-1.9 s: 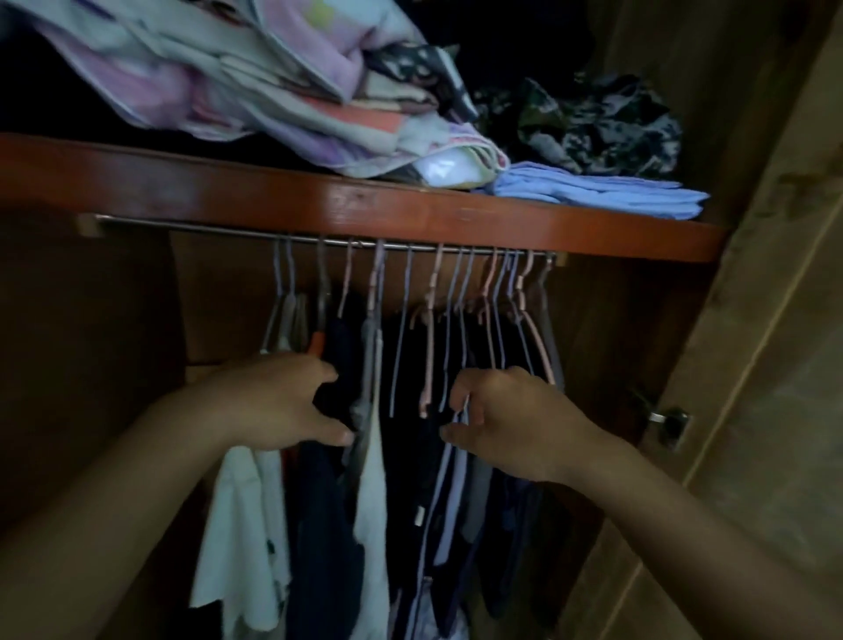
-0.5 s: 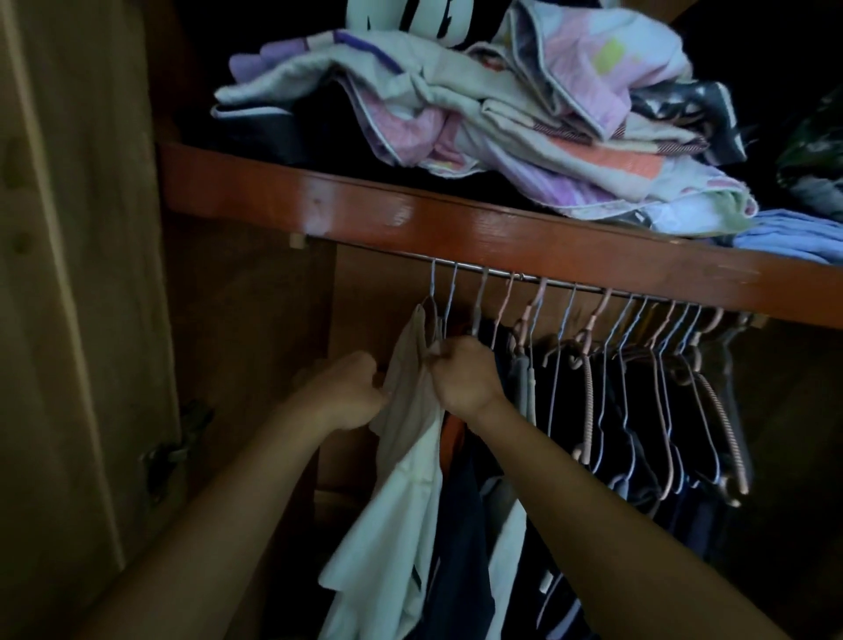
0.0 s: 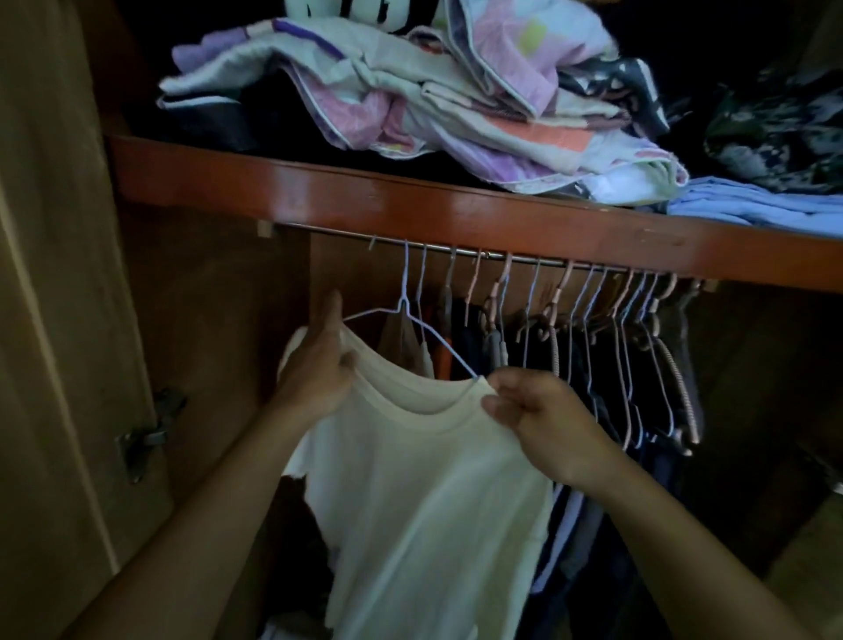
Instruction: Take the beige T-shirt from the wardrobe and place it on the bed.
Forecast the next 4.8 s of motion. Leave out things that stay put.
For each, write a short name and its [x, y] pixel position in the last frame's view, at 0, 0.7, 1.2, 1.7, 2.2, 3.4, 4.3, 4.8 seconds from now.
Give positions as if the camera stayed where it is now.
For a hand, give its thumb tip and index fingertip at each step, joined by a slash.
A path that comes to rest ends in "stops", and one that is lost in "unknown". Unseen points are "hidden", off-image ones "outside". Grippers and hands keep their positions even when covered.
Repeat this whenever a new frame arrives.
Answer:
plain beige T-shirt on wire hanger: [419, 508] outside hidden hidden hidden hidden hidden hidden
left hand: [352, 352]/[334, 293] [591, 476]/[581, 495] outside unknown
right hand: [485, 394]/[483, 413] outside unknown

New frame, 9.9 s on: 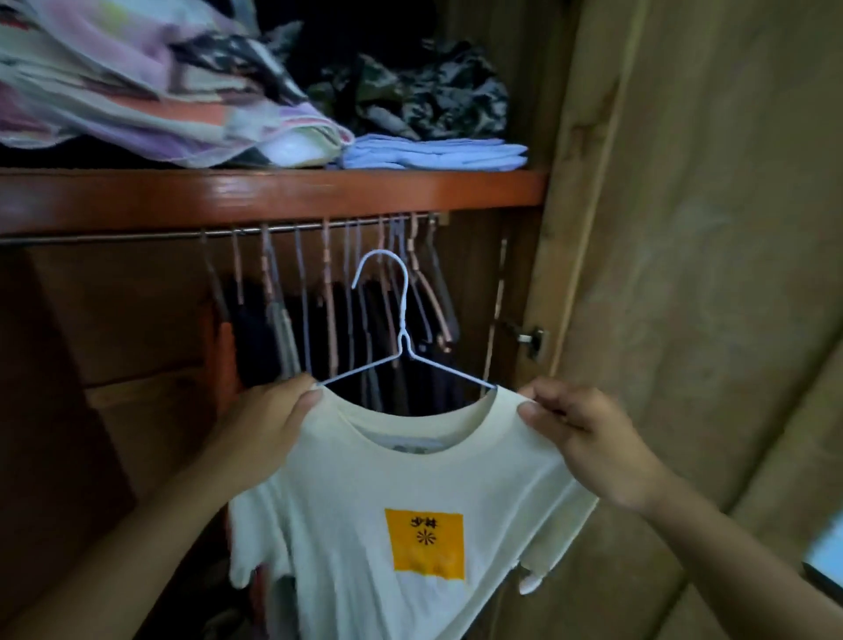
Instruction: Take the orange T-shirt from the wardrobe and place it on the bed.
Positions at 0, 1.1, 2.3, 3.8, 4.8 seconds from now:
beige T-shirt with yellow patch on hanger: [408, 521] outside hidden hidden hidden
left hand: [315, 388]/[310, 409] outside unknown
right hand: [521, 402]/[515, 416] outside unknown

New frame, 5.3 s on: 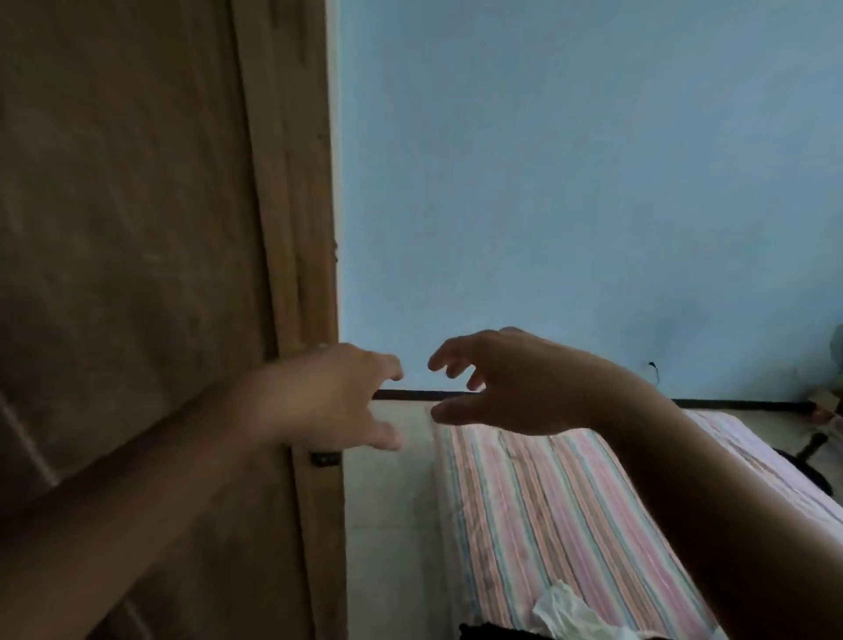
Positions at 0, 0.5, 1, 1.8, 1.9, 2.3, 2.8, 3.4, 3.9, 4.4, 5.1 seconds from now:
orange T-shirt on clear hanger: hidden hidden hidden hidden hidden hidden hidden hidden outside [259, 600] [482, 633]
left hand: [414, 435]/[414, 364] outside unknown
right hand: [425, 405]/[422, 358] [26, 469]/outside unknown

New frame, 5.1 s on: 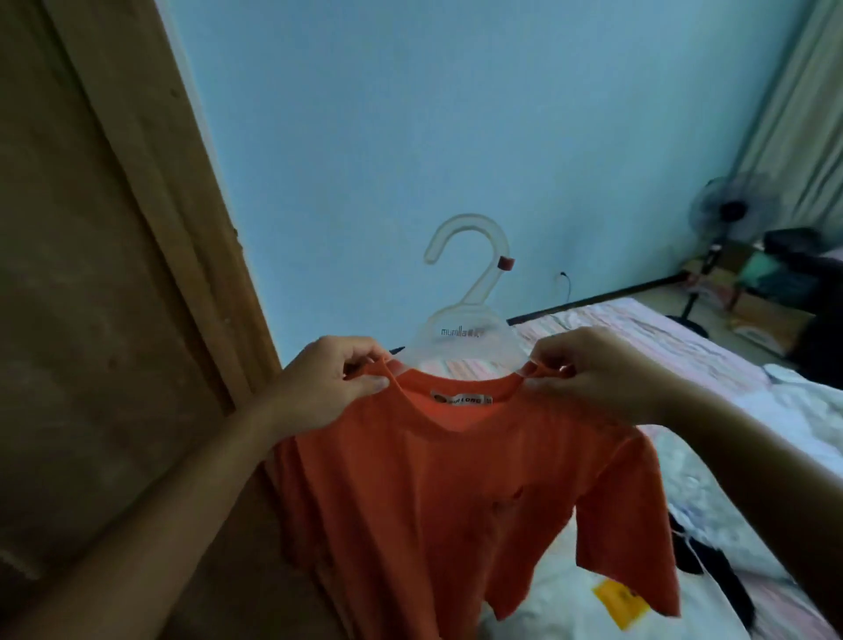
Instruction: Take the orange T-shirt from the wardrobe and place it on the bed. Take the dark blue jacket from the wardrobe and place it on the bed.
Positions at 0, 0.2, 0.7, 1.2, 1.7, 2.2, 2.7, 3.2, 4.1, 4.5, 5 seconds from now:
orange T-shirt on clear hanger: [454, 495] [492, 547] [584, 576] [653, 568] [670, 563] [646, 588] [651, 578] [683, 516] [683, 516] hidden hidden
left hand: [384, 380]/[397, 373] [441, 395]/[450, 393] [564, 442]/[572, 445] [635, 477]/[632, 477] [660, 483]/[667, 486] [649, 545]/[655, 513] [666, 536]/[666, 510] [682, 480]/[669, 457] [402, 421]/[385, 367] [158, 543]/[138, 491] unknown
right hand: [525, 384]/[540, 389] [574, 434]/[588, 436] [672, 525]/[695, 536] [714, 544]/[733, 548] [730, 538]/[736, 541] [716, 574]/[715, 571] [705, 561]/[711, 550] [697, 467]/[701, 454] [436, 399]/[421, 350] [191, 502]/[139, 450] outside

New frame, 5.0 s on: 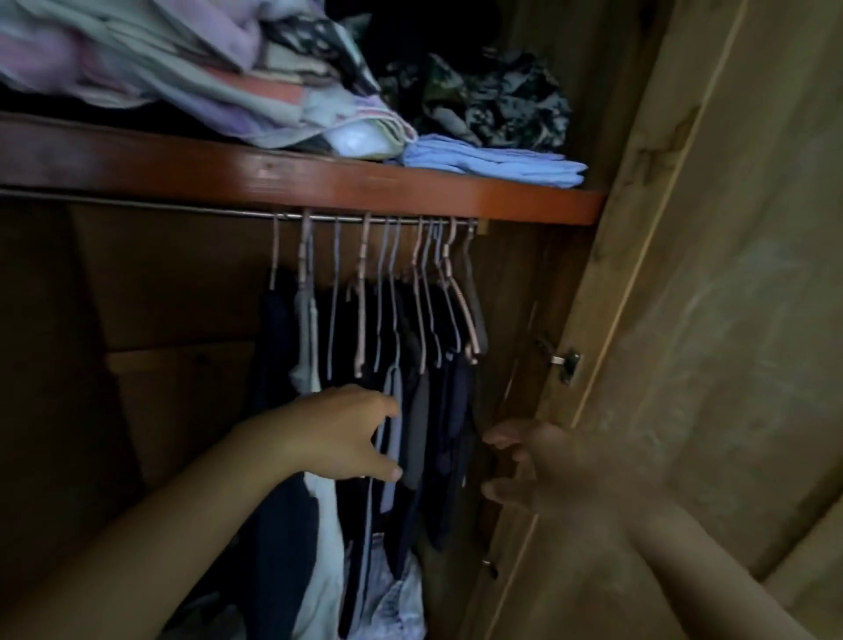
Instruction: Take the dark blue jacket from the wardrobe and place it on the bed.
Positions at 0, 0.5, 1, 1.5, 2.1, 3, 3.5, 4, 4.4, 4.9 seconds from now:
dark blue and grey jacket on pink hanger: [279, 508] [279, 508] [240, 450] [245, 429] [242, 416] [306, 477] [455, 524] [639, 606] outside outside
left hand: [407, 471]/[404, 400] [232, 394]/[220, 400] [206, 391]/[196, 387] [219, 372]/[205, 346] [211, 348]/[187, 311] [238, 331]/[231, 349] [412, 373]/[424, 378] [605, 432]/[622, 434] [770, 502]/[784, 506] outside
right hand: [479, 487]/[477, 430] [278, 364]/[301, 360] [244, 346]/[254, 344] [272, 322]/[274, 328] [262, 297]/[271, 316] [396, 371]/[390, 385] [574, 426]/[572, 441] [814, 555]/outside outside unknown

